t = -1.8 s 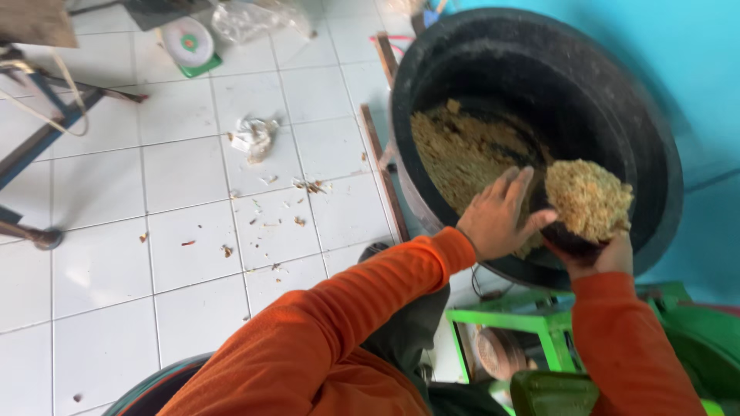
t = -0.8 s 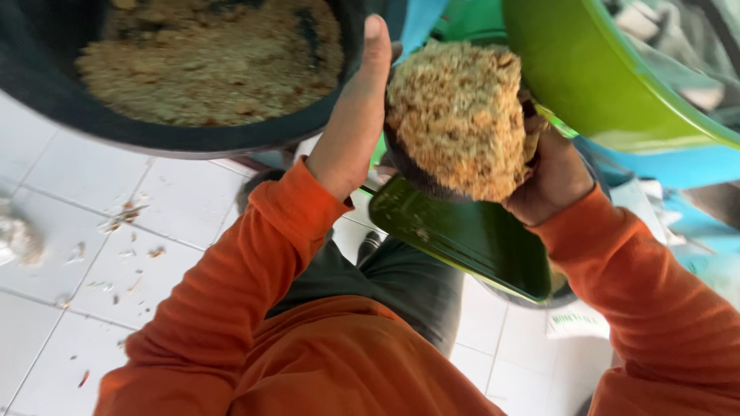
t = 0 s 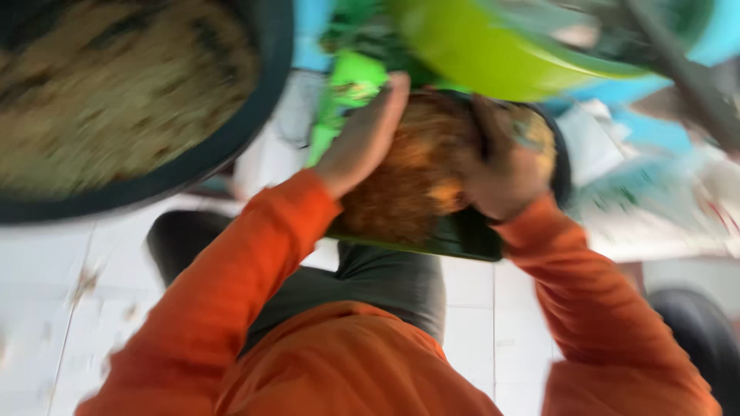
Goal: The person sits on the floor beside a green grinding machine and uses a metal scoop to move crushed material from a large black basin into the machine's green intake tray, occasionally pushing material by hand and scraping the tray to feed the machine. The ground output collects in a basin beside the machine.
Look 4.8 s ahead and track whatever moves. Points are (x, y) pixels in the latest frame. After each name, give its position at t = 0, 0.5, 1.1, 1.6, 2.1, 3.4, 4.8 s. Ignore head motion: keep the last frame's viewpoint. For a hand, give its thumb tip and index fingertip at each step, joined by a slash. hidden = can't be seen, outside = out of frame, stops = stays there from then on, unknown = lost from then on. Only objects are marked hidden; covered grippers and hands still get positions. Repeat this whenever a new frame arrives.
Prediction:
dark maroon scoop bowl: (462, 144) (440, 147) (440, 147) (431, 149) (428, 144) (431, 147) (445, 150)
left hand: (400, 95)/(410, 71) (375, 87)/(382, 96) (344, 79)/(384, 86) (341, 74)/(384, 76) (344, 65)/(372, 98) (360, 69)/(356, 74) (377, 113)/(394, 61)
right hand: (467, 142)/(477, 91) (389, 188)/(416, 127) (400, 178)/(415, 134) (403, 170)/(398, 144) (383, 189)/(414, 133) (386, 187)/(424, 143) (395, 188)/(451, 139)

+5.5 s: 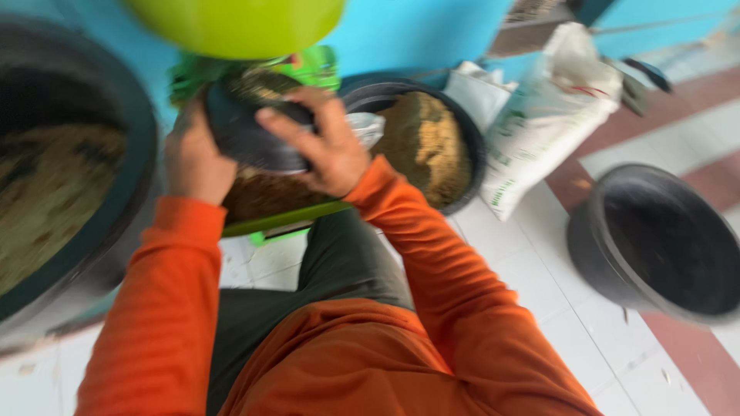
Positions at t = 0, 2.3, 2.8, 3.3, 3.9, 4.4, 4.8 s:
dark maroon scoop bowl: (261, 118) outside stops
long wooden spatula: hidden hidden (477, 157) (340, 111) (345, 96) (329, 110) (325, 110)
left hand: (240, 132)/(207, 86) (265, 170)/(257, 143) (248, 176)/(253, 156) (249, 180)/(255, 165) (235, 163)/(244, 155) (242, 127)/(246, 126) (243, 142)/(262, 140)

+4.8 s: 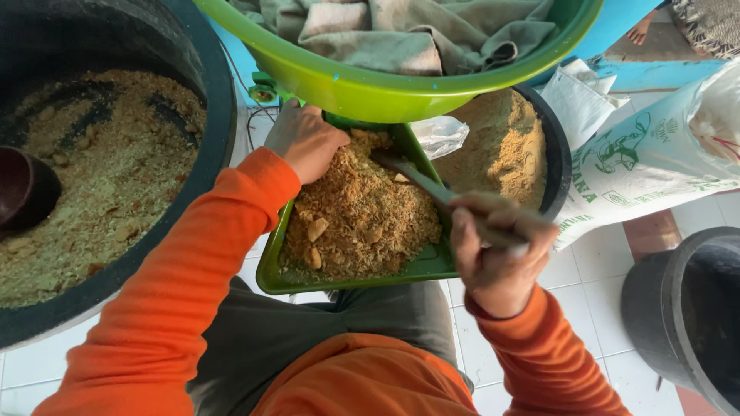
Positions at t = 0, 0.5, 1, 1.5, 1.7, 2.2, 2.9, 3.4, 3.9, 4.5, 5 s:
long wooden spatula: (445, 198) (458, 181) (440, 178) (441, 185) (458, 189) (429, 184) (433, 186) (431, 204) (423, 195) (482, 226) (424, 198)
left hand: (319, 147)/(340, 146) (322, 147)/(348, 142) (333, 209)/(339, 208) (264, 237)/(260, 231) (157, 325)/(148, 316) (117, 398)/(109, 386) (300, 208)/(307, 177) (318, 232)/(322, 207) (311, 237)/(318, 226) (353, 144)/(353, 144) (347, 183)/(344, 173)
right hand: (467, 215)/(510, 217) (480, 184)/(519, 187) (485, 196)/(518, 198) (469, 201)/(505, 205) (493, 202)/(530, 208) (449, 211)/(486, 208) (457, 224)/(484, 219) (446, 234)/(482, 231) (445, 247)/(481, 249) (513, 241)/(556, 249) (450, 233)/(486, 234)

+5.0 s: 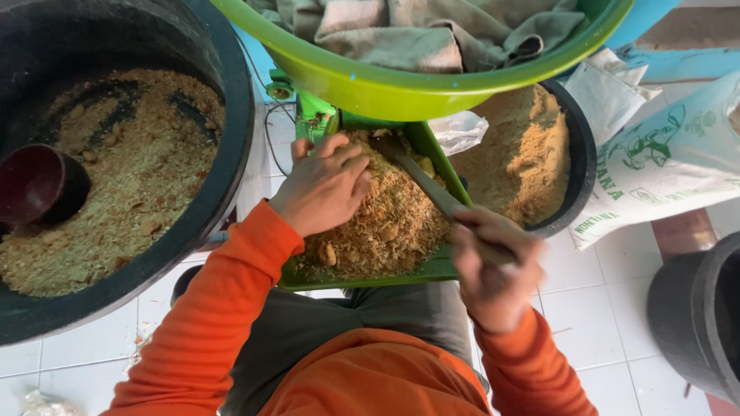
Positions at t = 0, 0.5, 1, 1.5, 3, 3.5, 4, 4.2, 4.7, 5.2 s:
long wooden spatula: (442, 198) (447, 211) (555, 253) (470, 199) hidden hidden (437, 179) (443, 186) (459, 220) (418, 188)
left hand: (363, 180)/(360, 170) (354, 209)/(354, 203) (392, 187)/(395, 179) (375, 198)/(381, 185) (413, 147)/(409, 131) (425, 150)/(418, 144) (420, 150)/(405, 149) (388, 185)/(374, 193) (376, 174)/(337, 202) (358, 186)/(339, 194)
right hand: (468, 233)/(506, 235) (467, 231)/(503, 226) (621, 281)/(666, 296) (496, 239)/(539, 238) unknown

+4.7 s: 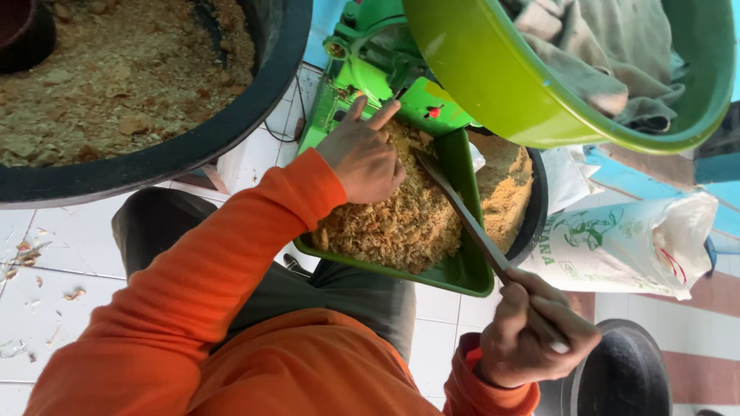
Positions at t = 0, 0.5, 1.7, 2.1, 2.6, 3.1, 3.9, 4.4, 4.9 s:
long wooden spatula: (483, 240) (453, 198) (475, 229) (436, 216) (461, 229) (464, 204) (524, 276) (519, 282) (475, 245)
left hand: (398, 168)/(350, 180) (380, 173)/(354, 173) (361, 181)/(358, 163) (362, 186)/(361, 166) (366, 206)/(364, 181) (363, 204)/(363, 178) (403, 128)/(410, 124) (393, 121)/(390, 121) (384, 141)/(385, 137)
right hand: (514, 262)/(541, 280) (476, 252)/(503, 259) (485, 265)/(516, 275) (437, 256)/(466, 266) (466, 276)/(490, 279) (464, 227)/(475, 219) (560, 347)/(566, 332) (551, 346)/(562, 329) (483, 295)/(496, 271)

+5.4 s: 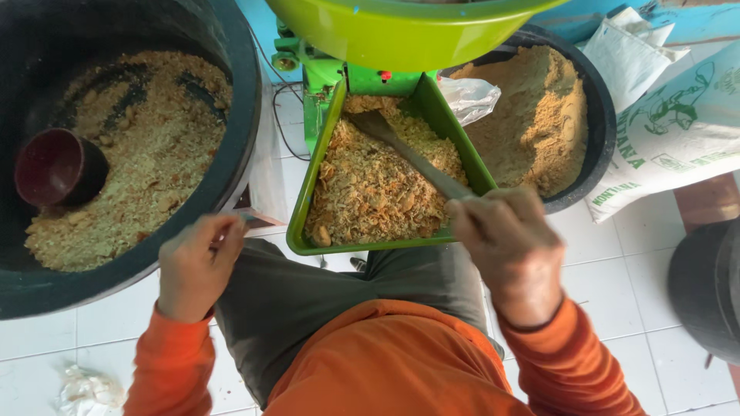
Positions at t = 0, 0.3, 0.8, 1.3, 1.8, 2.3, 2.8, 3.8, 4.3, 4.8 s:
long wooden spatula: (430, 171) (428, 166) (423, 175) (428, 175) (425, 158) (476, 176) (466, 158) (436, 156) (460, 193) (527, 239)
left hand: (240, 226)/(235, 223) (288, 259)/(285, 255) (260, 206)/(257, 193) (317, 183)/(330, 175) (323, 171)/(336, 165) (352, 112)/(366, 110) (343, 143)/(362, 135) (352, 129)/(366, 112) (318, 165)/(336, 142) (360, 124)/(368, 115)
right hand: (462, 213)/(470, 209) (458, 210)/(469, 209) (451, 210)/(465, 214) (449, 199)/(460, 205) (447, 195)/(459, 199) (515, 226)/(527, 220) (499, 196)/(507, 192) (444, 230)/(458, 212) (471, 231)/(514, 221) (557, 289)/(623, 303)

